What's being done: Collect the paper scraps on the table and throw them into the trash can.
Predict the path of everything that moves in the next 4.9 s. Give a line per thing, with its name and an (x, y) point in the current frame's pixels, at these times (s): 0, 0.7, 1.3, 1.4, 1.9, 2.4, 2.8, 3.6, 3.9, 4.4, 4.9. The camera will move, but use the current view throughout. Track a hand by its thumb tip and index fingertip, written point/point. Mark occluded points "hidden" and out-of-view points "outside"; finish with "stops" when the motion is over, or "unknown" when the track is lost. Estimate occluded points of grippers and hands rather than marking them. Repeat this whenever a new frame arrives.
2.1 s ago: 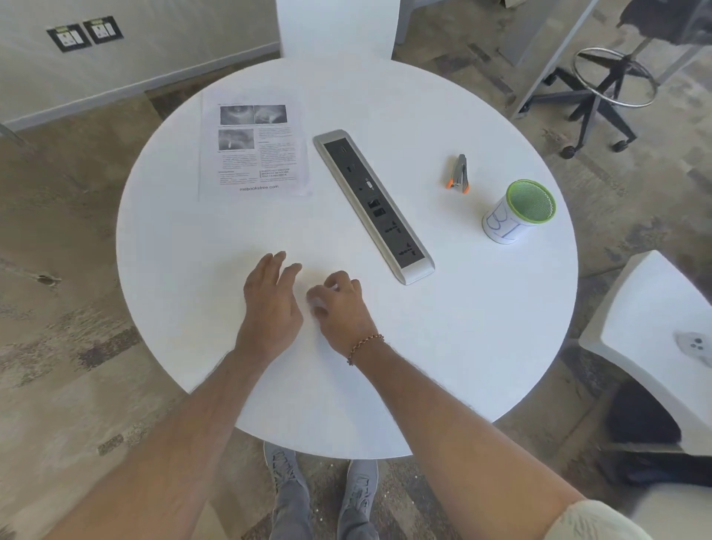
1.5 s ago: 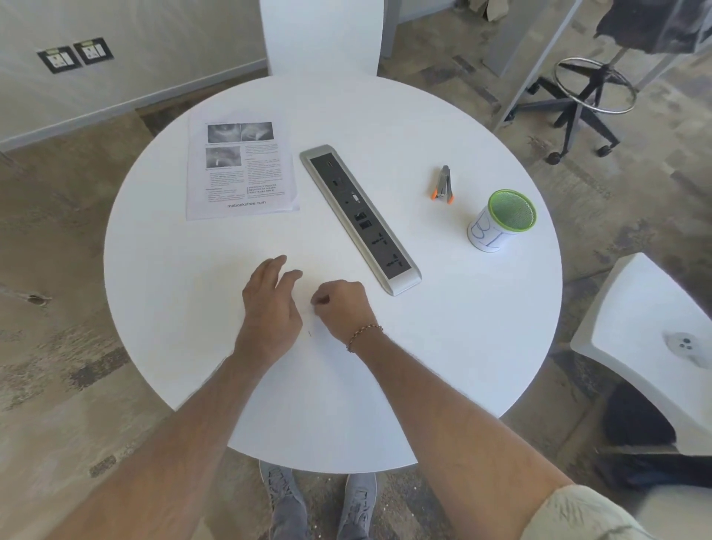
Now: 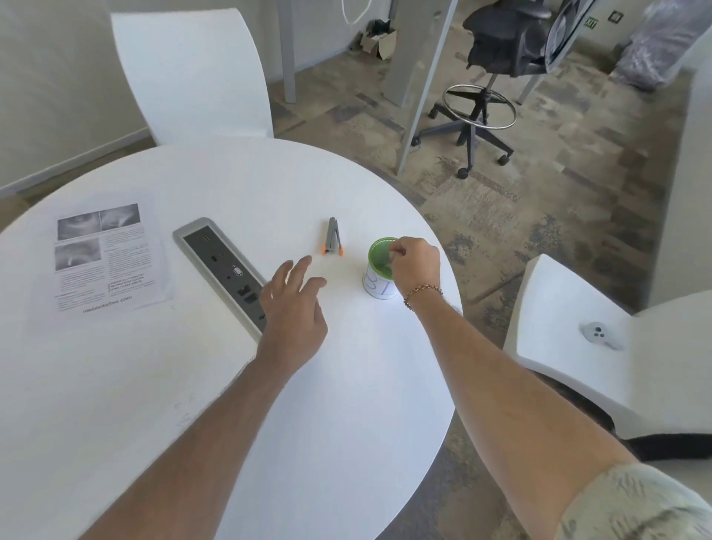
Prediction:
tiny white paper scraps: (185, 405) (185, 405) (185, 405) (185, 405) (185, 405) (185, 405) (185, 405) (185, 405) (181, 419) stops
left hand: (304, 306)/(321, 290) (256, 327)/(274, 312) (123, 419)/(149, 382) (116, 430)/(141, 392) (105, 451)/(128, 408) (123, 443)/(137, 413) (122, 441)/(137, 410) (153, 417)/(120, 393) (170, 411)/(135, 385) (127, 420)/(116, 396) (121, 436)/(112, 404)
right hand: (404, 263)/(393, 260) (350, 277)/(336, 270) (243, 382)/(224, 370) (228, 396)/(212, 381) (199, 450)/(174, 417) (199, 458)/(215, 394) (174, 434)/(197, 380) (204, 415)/(220, 383) (196, 406)/(213, 376) (205, 417)/(184, 418) (218, 418)/(193, 421)

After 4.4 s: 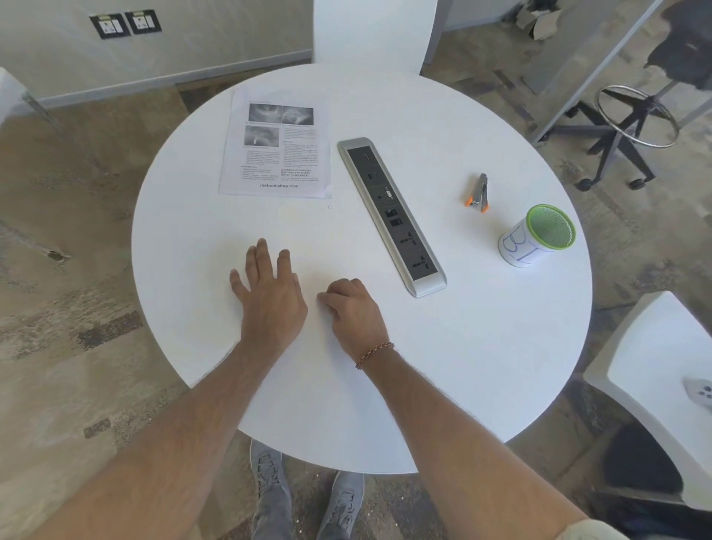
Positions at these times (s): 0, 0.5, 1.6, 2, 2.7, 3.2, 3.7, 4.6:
left hand: (285, 282)/(279, 260) (278, 293)/(274, 266) (313, 284)/(313, 257) (365, 262)/(351, 244) (461, 232)/(447, 209) (401, 245)/(392, 225) (379, 246)/(371, 225) (263, 279)/(255, 258)
right hand: (340, 306)/(323, 300) (348, 311)/(330, 305) (441, 263)/(426, 251) (556, 241)/(542, 221) (585, 231)/(566, 222) (567, 232)/(560, 226) (569, 230)/(557, 225) (360, 299)/(352, 289)

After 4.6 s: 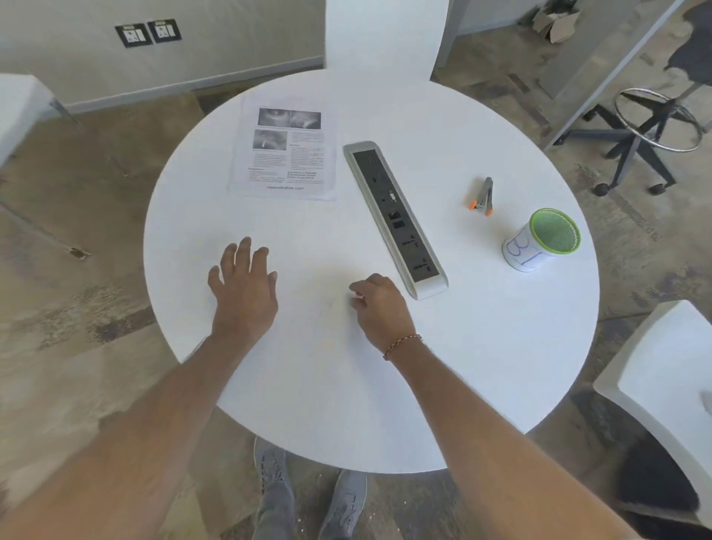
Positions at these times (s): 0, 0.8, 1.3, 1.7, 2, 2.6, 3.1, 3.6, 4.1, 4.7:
tiny white paper scraps: (344, 298) (344, 298) (344, 298) (331, 304) (329, 303) (332, 305) (330, 305) (330, 303) hidden hidden
left hand: (266, 278)/(259, 257) (252, 297)/(248, 277) (261, 297)/(261, 277) (263, 297)/(267, 276) (265, 295)/(269, 274) (308, 317)/(317, 297) (294, 306)/(298, 287) (286, 318)/(298, 290) stops
right hand: (360, 300)/(353, 290) (300, 307)/(339, 283) (329, 297)/(349, 291) (334, 313)/(333, 310) (341, 306)/(330, 308) (348, 313)/(337, 314) (339, 304)/(332, 308) (349, 311)/(336, 309) (349, 311)/(340, 302) (353, 305)/(346, 294)

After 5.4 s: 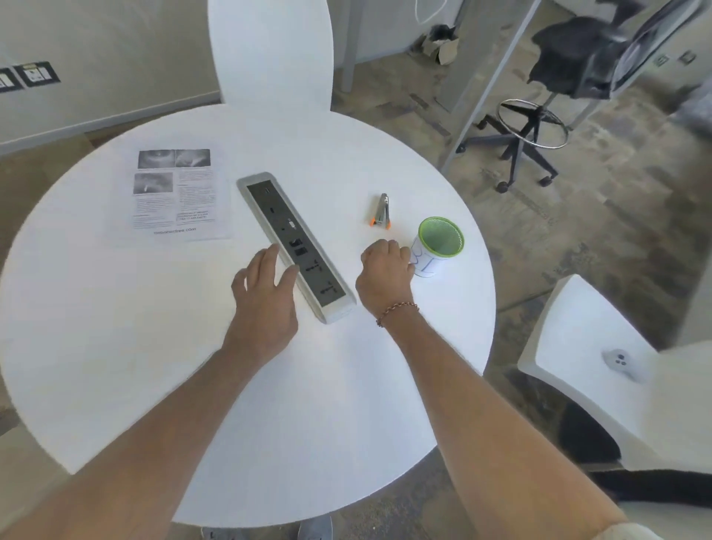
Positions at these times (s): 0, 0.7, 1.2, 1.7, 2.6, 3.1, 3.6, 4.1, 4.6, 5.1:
left hand: (276, 306)/(289, 276) (364, 262)/(364, 243) (310, 278)/(323, 253) (234, 293)/(239, 273) (204, 353)/(215, 355) (213, 356)/(228, 349) (216, 358)/(229, 356) (193, 354)/(207, 346) (212, 365)/(236, 355) (196, 360)/(213, 351)
right hand: (379, 271)/(372, 257) (462, 238)/(449, 237) (438, 245)/(429, 244) (339, 297)/(327, 298) (258, 350)/(247, 355) (258, 345)/(246, 344) (253, 349)/(246, 356) (252, 346)/(242, 354) (256, 343)/(245, 347) (247, 343)/(249, 352)

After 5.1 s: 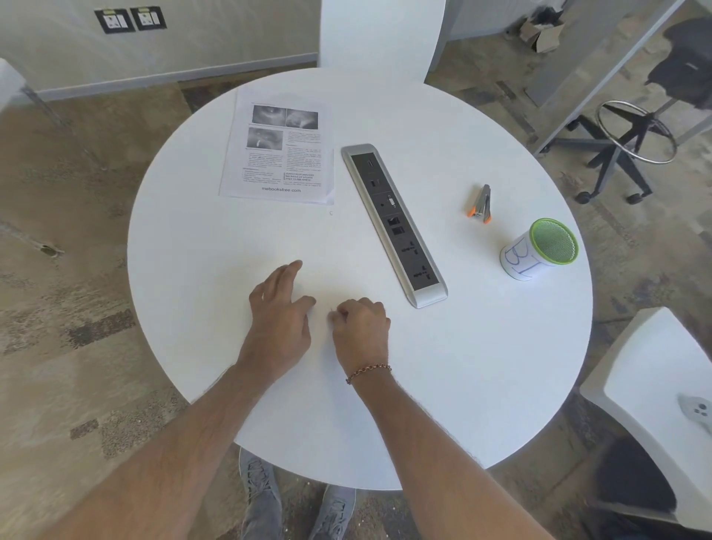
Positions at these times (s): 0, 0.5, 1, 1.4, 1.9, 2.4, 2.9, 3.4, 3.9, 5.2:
left hand: (293, 318)/(309, 313) (286, 326)/(304, 320) (284, 323)/(303, 314) (309, 312)/(315, 308) (312, 313)/(321, 315) (296, 302)/(309, 305) (379, 271)/(382, 269) (418, 262)/(422, 260) (391, 265)/(400, 259) (268, 296)/(276, 283)
right hand: (341, 312)/(340, 321) (345, 310)/(337, 311) (342, 307)/(339, 307) (364, 301)/(361, 307) (376, 301)/(368, 306) (382, 300)/(378, 304) (489, 244)/(480, 245) (570, 242)/(563, 243) (570, 239)/(562, 240) (339, 318)/(323, 318)

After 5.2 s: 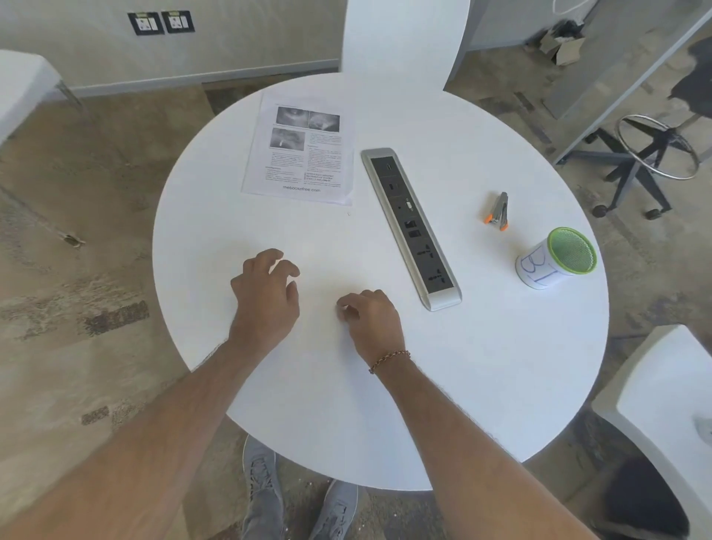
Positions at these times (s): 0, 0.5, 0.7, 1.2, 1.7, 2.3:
tiny white paper scraps: (340, 313) (341, 313) (342, 313) hidden hidden (567, 247)
left hand: (285, 291)/(293, 279) (288, 291)/(297, 280) (290, 291)/(300, 279) (305, 279)/(318, 270) (415, 220)/(417, 219) (508, 214)/(509, 210)
right hand: (354, 317)/(338, 316) (358, 317)/(343, 317) (359, 315)/(346, 316) (392, 308)/(377, 307) (478, 272)/(461, 259) (606, 246)/(597, 247)

